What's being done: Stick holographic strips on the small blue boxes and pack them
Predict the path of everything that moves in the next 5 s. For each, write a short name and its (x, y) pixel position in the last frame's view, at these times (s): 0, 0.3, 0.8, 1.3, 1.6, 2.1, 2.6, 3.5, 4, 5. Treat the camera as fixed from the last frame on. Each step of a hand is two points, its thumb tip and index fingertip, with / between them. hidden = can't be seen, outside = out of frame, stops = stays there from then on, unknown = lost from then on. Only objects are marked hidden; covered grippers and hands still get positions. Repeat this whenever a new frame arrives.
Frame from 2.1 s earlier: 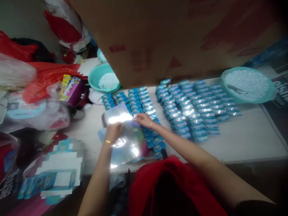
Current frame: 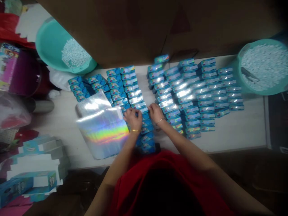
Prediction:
holographic strip: hidden hidden hidden hidden (113, 125) (139, 127) (145, 117) hidden hidden (143, 117)
left hand: (140, 111)/(139, 112) (138, 116)/(139, 109) (112, 109)/(113, 106) (114, 112)/(116, 110) (113, 124)/(113, 125) (134, 127)/(131, 129) (141, 119)/(141, 120) (113, 113)/(114, 109) (110, 114)/(113, 111) (141, 129)/(140, 130)
right hand: (150, 107)/(148, 109) (152, 111)/(147, 107) (125, 119)/(121, 111) (121, 120)/(117, 111) (121, 119)/(117, 112) (143, 125)/(145, 128) (151, 113)/(151, 116) (135, 120)/(131, 112) (119, 122)/(115, 114) (153, 126)/(154, 130)

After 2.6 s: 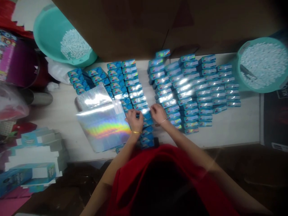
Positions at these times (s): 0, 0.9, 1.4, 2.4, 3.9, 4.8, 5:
holographic strip: hidden hidden hidden hidden hidden (121, 129) (143, 129)
left hand: (141, 113)/(140, 114) (112, 106)/(114, 102) (109, 107)/(112, 105) (140, 122)/(140, 124) (105, 107)/(108, 106) (116, 132)/(114, 134) (136, 130)/(135, 132)
right hand: (151, 108)/(150, 111) (134, 113)/(131, 105) (118, 115)/(115, 108) (152, 120)/(154, 123) (116, 118)/(111, 111) (130, 123)/(129, 127) (148, 128)/(150, 132)

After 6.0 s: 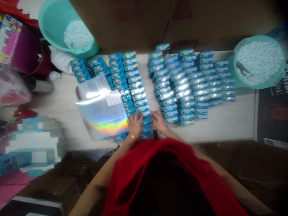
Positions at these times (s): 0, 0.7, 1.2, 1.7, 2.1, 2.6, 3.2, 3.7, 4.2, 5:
holographic strip: (145, 113) hidden hidden (142, 118) stops
holographic strip: hidden hidden (103, 112) (138, 123) (146, 121) (146, 120) hidden hidden hidden (144, 114)
holographic strip: hidden hidden hidden hidden hidden hidden hidden hidden (101, 111) (148, 132)
left hand: (141, 120)/(144, 114) (101, 98)/(104, 97) (101, 113)/(101, 114) (132, 125)/(130, 128) (141, 124)/(141, 126) (143, 124)/(141, 123) (115, 112)/(117, 107) (98, 99)/(101, 100) (98, 113)/(99, 114) (142, 133)/(139, 135)
right hand: (155, 117)/(149, 112) (112, 108)/(109, 100) (112, 107)/(109, 100) (143, 124)/(145, 126) (153, 120)/(153, 123) (154, 119)/(152, 117) (147, 112)/(144, 108) (110, 107)/(107, 99) (110, 107)/(107, 99) (157, 125)/(152, 129)

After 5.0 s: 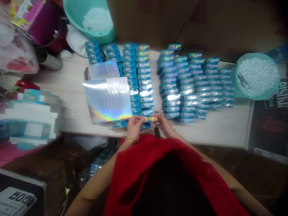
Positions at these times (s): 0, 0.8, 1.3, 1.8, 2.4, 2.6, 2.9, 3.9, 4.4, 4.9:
holographic strip: hidden hidden hidden hidden hidden hidden hidden (114, 111) (149, 126) (149, 126)
left hand: (145, 118)/(141, 120) (145, 119)/(143, 120) (141, 127)/(146, 121) (98, 80)/(101, 78) (103, 84)/(105, 85) (102, 84)/(105, 83) (102, 81)/(104, 83) (107, 113)/(103, 113) (144, 127)/(143, 129) (144, 126)/(143, 127)
right hand: (160, 113)/(154, 118) (154, 117)/(152, 117) (151, 123)/(149, 120) (114, 94)/(111, 87) (111, 94)/(109, 84) (111, 94)/(110, 84) (110, 93)/(110, 85) (124, 101)/(119, 109) (155, 125)/(158, 129) (153, 124)/(154, 128)

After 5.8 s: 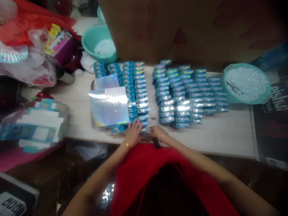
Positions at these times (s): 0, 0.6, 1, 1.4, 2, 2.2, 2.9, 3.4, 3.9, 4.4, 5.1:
small blue box: (139, 64) (138, 64) (140, 65) (148, 63) stops
small blue box: (141, 86) (141, 86) (141, 86) (141, 86) (141, 83) (146, 84) (151, 84) stops
small blue box: (142, 90) (142, 90) (142, 90) (142, 90) (142, 89) (143, 89) (147, 90) (144, 89) (145, 89) (152, 88) hidden
small blue box: (142, 95) (142, 95) (142, 95) (142, 95) (142, 95) (144, 96) (149, 96) (146, 94) (147, 94) (152, 94) hidden
small blue box: (143, 100) (143, 100) (143, 100) (143, 100) (143, 100) (149, 98) (156, 95) (156, 95) hidden hidden hidden
row of small blue boxes: (144, 117) (143, 118) (145, 118) (154, 114) (154, 114) (154, 114) (153, 113) (152, 113) (152, 113) (152, 113) hidden
left hand: (141, 134)/(144, 124) (147, 127)/(149, 113) (150, 121)/(153, 111) (158, 121)/(160, 105) (139, 99)/(143, 83) (143, 98)/(147, 85) (143, 92)/(141, 83) (141, 92)/(141, 88) (145, 92)/(141, 84) (144, 93)/(147, 87) (105, 91)/(103, 91)
right hand: (147, 133)/(148, 133) (134, 73)/(136, 65) (135, 70)/(136, 63) (141, 68)/(143, 61) (147, 104)/(149, 97) (150, 103)/(151, 98) (145, 105)/(145, 100) (145, 100)/(146, 93) (149, 94)/(151, 93) (150, 92)/(151, 91) (108, 87)/(109, 86)

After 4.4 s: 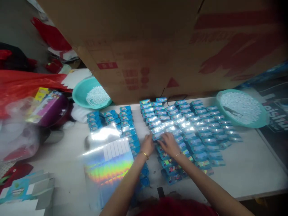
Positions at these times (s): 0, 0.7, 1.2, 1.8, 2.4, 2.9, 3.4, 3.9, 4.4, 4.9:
holographic sticker sheet: (109, 171) (117, 172) (125, 167) (131, 166) (131, 166) (131, 166) (131, 166) (130, 167) (128, 168) (125, 161)
holographic strip: hidden hidden hidden (109, 145) (126, 107) (127, 108) (126, 108) stops
holographic strip: hidden hidden hidden hidden hidden hidden hidden hidden (114, 154) (114, 142)
left hand: (151, 141)/(153, 131) (106, 149)/(102, 149) (114, 147)/(117, 144) (105, 144)/(102, 147) (121, 108)/(121, 109) (123, 108)/(123, 109) (122, 113)/(126, 109) (111, 148)/(111, 149) (112, 162)/(115, 159) (109, 141)/(106, 143)
right hand: (159, 140)/(159, 137) (110, 148)/(110, 145) (120, 141)/(121, 143) (116, 144)/(117, 144) (131, 105)/(131, 108) (131, 106)/(131, 109) (130, 112)/(128, 108) (116, 144)/(118, 144) (117, 144)/(120, 145) (119, 139)/(121, 143)

